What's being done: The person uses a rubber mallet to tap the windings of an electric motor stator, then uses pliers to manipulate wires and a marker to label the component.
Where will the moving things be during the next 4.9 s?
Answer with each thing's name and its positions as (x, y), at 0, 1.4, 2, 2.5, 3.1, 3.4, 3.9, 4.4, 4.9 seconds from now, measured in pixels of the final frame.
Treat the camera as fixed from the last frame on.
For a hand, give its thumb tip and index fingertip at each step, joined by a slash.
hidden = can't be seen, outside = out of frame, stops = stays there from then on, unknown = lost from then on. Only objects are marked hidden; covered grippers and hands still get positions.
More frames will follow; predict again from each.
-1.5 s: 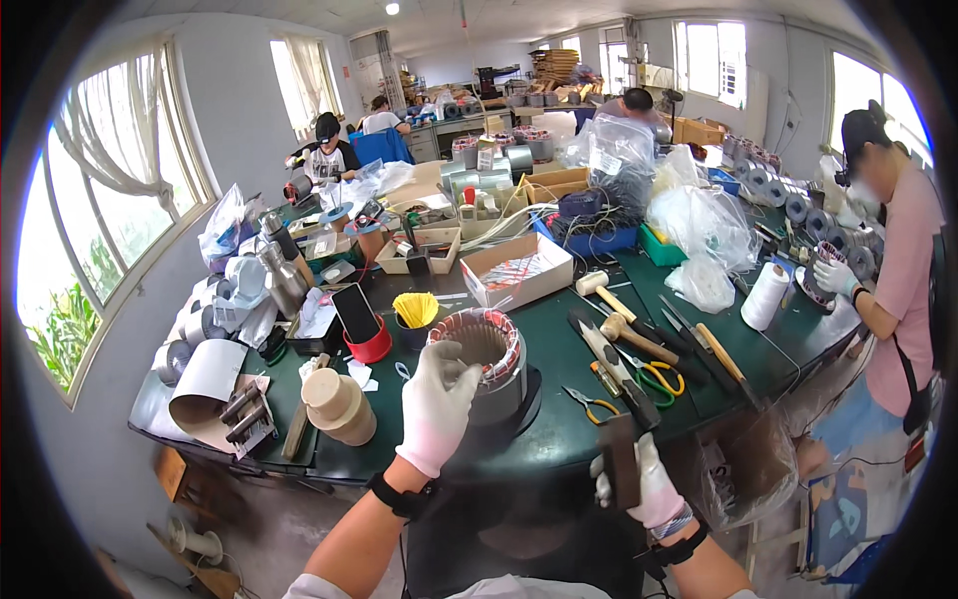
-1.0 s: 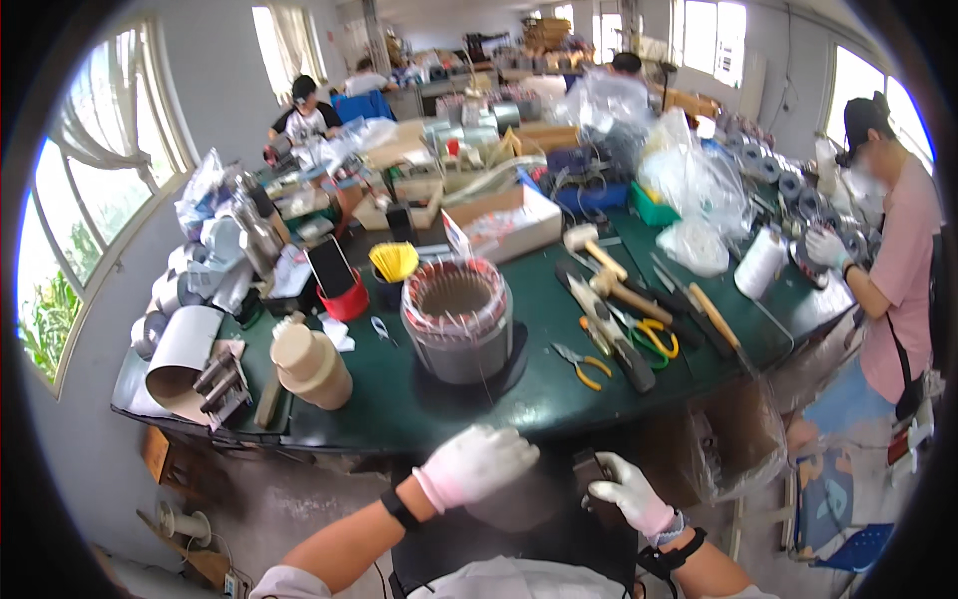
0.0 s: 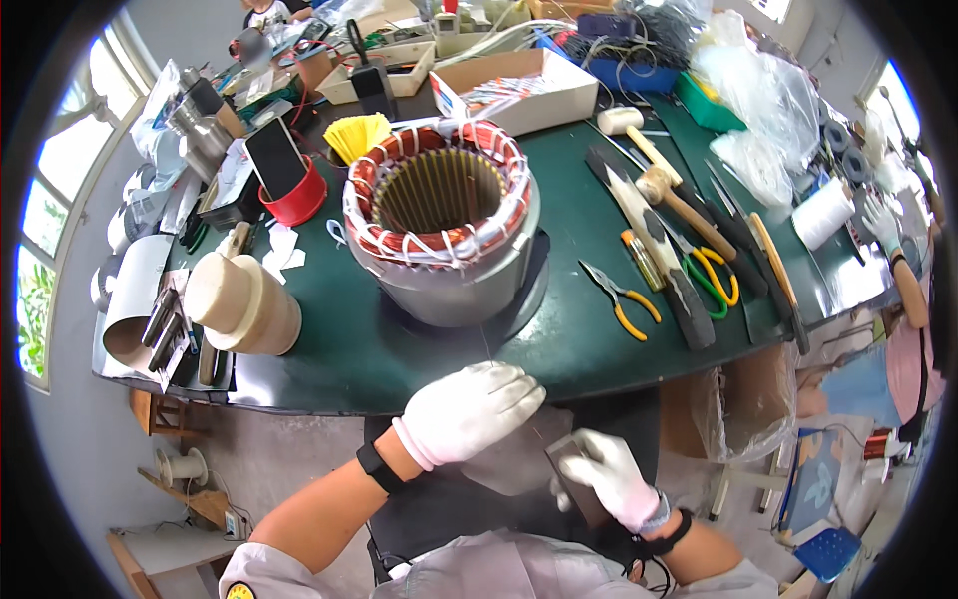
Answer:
dark metal wire scraper: (578, 479) (540, 439) (547, 435) (551, 458) (521, 429) (626, 477) (642, 479) (685, 504) hidden
beige stepped cylindrical forming plug: (242, 305) (242, 305) (242, 305) (242, 305) (242, 305) (242, 305) (381, 401) (846, 262) (857, 281)
left hand: (513, 418)/(537, 389) (506, 418)/(534, 391) (509, 419)/(533, 391) (507, 421)/(534, 390) (505, 407)/(523, 388) (457, 407)/(475, 365) (375, 425)/(340, 314) (840, 263)/(847, 227) (759, 499)/(792, 463)
right hand: (556, 461)/(552, 460) (525, 451)/(554, 442) (530, 457)/(548, 441) (539, 446)/(527, 446) (518, 442)/(546, 432) (611, 494)/(633, 463) (625, 501)/(646, 464) (670, 520)/(690, 487) (652, 487)/(667, 457)

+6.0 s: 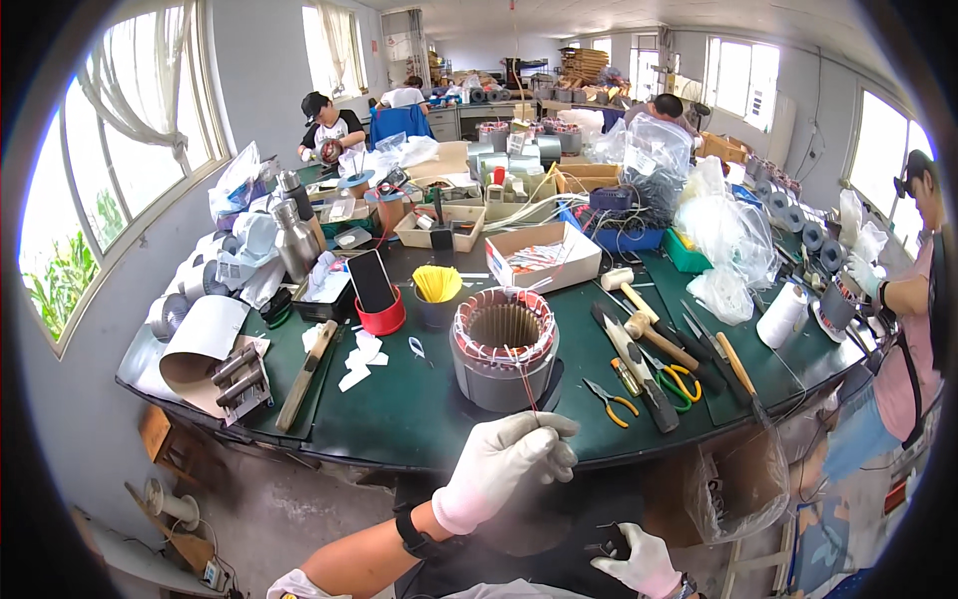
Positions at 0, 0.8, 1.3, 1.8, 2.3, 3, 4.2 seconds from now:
dark metal wire scraper: (608, 545) (594, 538) (577, 510) (593, 520) (589, 524) (600, 517) (596, 538)
left hand: (550, 431)/(570, 427) (532, 475)/(555, 459) (528, 478)/(554, 460) (535, 477)/(558, 461) (533, 476)/(558, 461) (534, 475)/(558, 460) (548, 435)/(567, 431)
right hand: (597, 560)/(611, 525) (589, 512)/(573, 529) (565, 514)/(570, 511) (574, 522)/(591, 514) (582, 506)/(567, 520) (583, 520)/(603, 505) (583, 556)/(597, 523)

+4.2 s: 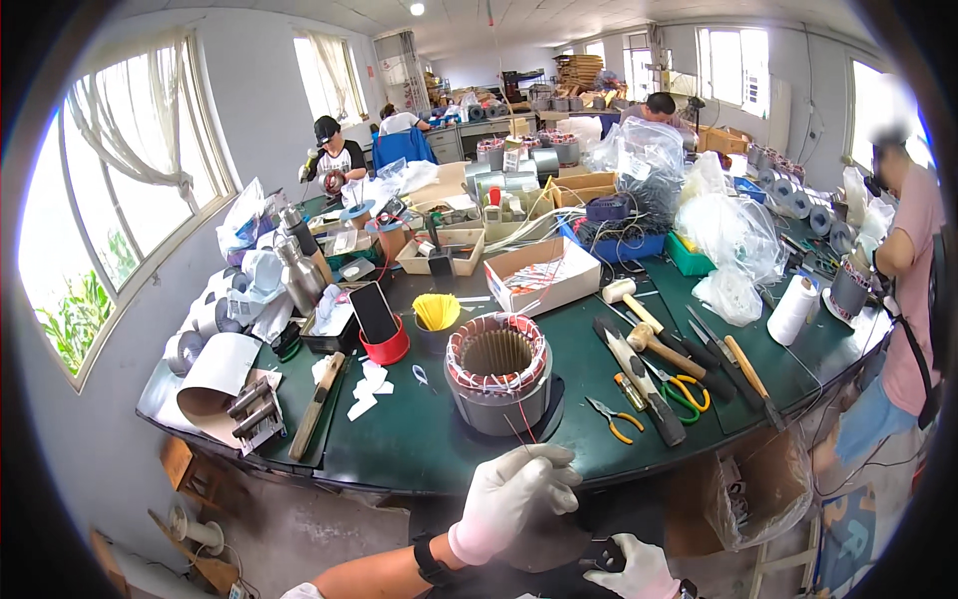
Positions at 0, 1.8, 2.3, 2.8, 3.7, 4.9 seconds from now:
dark metal wire scraper: (603, 556) (583, 500) (583, 521) (597, 522) (563, 490) (563, 484)
left hand: (540, 460)/(562, 454) (526, 434)/(550, 427) (527, 436)/(550, 428) (524, 434)/(547, 428) (519, 436)/(543, 428) (515, 434)/(541, 427)
right hand: (590, 574)/(604, 540) (570, 509)/(565, 482) (562, 494)/(550, 492) (577, 494)/(557, 493) (550, 495)/(563, 475) (564, 484)/(582, 479)

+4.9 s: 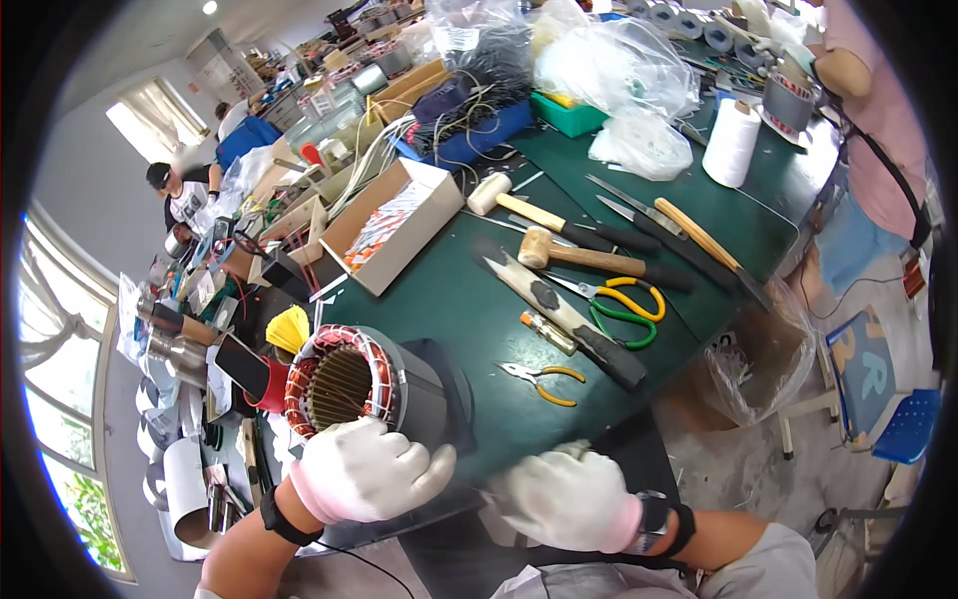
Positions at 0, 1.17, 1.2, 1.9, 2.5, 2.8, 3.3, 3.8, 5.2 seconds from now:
dark metal wire scraper: (506, 502) (534, 526) (542, 536) (516, 505) (506, 496) (552, 515) (597, 511) (598, 531) (576, 542)
left hand: (418, 470)/(441, 454) (420, 468)/(442, 450) (416, 468)/(439, 449) (419, 469)/(441, 453) (420, 467)/(441, 453) (414, 456)/(434, 440) (337, 396)/(371, 378) (349, 448)/(333, 420) (354, 414)/(371, 401)
right hand: (510, 497)/(526, 489) (501, 512)/(491, 507) (492, 510)/(480, 505) (499, 520)/(511, 494) (516, 498)/(533, 486) (529, 524)/(545, 485) (584, 532)/(591, 488) (579, 554)/(587, 509) (561, 569)/(562, 522)

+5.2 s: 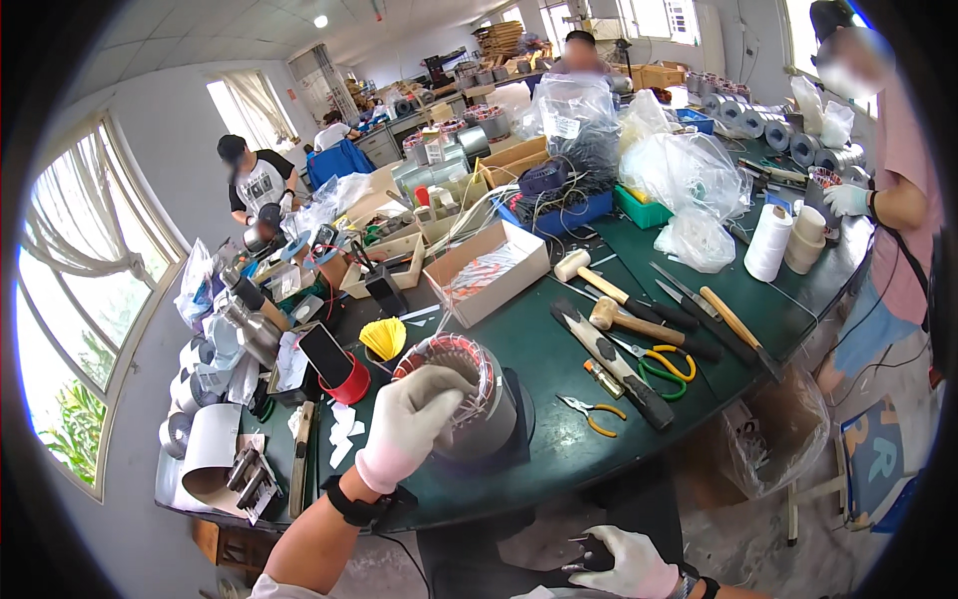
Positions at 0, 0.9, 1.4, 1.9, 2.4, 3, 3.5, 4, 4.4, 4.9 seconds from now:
dark metal wire scraper: (593, 554) (574, 501) (553, 509) (533, 478) (568, 510) (560, 484) (533, 474) (522, 470) (566, 506) (545, 502)
left hand: (453, 400)/(469, 394) (490, 457)/(508, 442) (488, 461)/(509, 441) (486, 462)/(506, 442) (487, 461)/(508, 442) (489, 461)/(509, 440) (486, 461)/(506, 442) (488, 461)/(509, 442) (489, 460)/(511, 440) (482, 464)/(504, 444)
right hand: (574, 578)/(584, 534) (547, 478)/(537, 483) (521, 475)/(512, 479) (511, 482)/(524, 463) (535, 473)/(520, 486) (535, 493)/(546, 474) (521, 485)/(545, 471) (511, 481)/(537, 471) (534, 471)/(521, 482) (523, 470)/(509, 479)

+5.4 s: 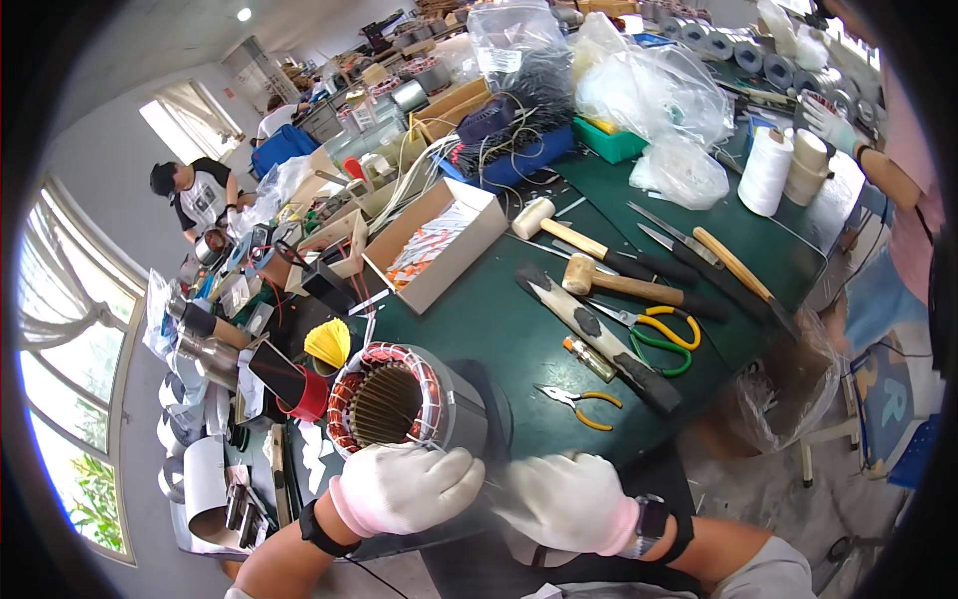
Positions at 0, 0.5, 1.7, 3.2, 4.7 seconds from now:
dark metal wire scraper: (506, 494) (564, 532) (580, 512) (600, 556) (595, 528)
left hand: (455, 486)/(474, 465) (456, 488)/(477, 464) (409, 423)/(407, 406) (420, 401)/(419, 390) (467, 471)/(487, 455)
right hand: (494, 503)/(517, 482) (523, 496)/(512, 504) (561, 538)/(580, 492) (588, 584)/(597, 536) (571, 520)/(558, 505)

